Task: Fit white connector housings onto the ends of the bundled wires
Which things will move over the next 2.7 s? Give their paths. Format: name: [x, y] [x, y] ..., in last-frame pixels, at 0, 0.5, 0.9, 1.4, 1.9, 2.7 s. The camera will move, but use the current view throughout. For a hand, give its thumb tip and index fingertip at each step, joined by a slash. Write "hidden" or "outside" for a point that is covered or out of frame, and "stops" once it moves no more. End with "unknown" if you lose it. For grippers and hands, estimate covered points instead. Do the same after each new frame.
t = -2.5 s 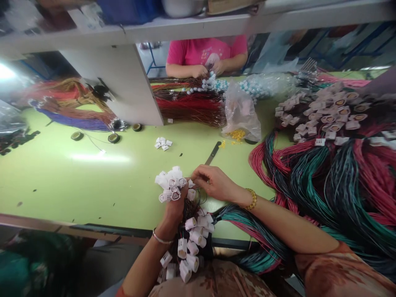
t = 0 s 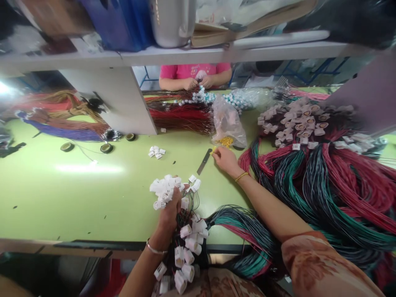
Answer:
wire bundle with white end pieces: [183, 219] [184, 211] [185, 211] [180, 211] [180, 215] [182, 217]
small yellow band: [213, 151] [206, 153] [192, 173] [188, 178] [185, 183] hidden
right hand: [214, 155]/[215, 156] [205, 154]/[207, 156] [186, 177]/[187, 176] [187, 176]/[188, 177] [187, 182]/[185, 185] [187, 190]/[185, 194]

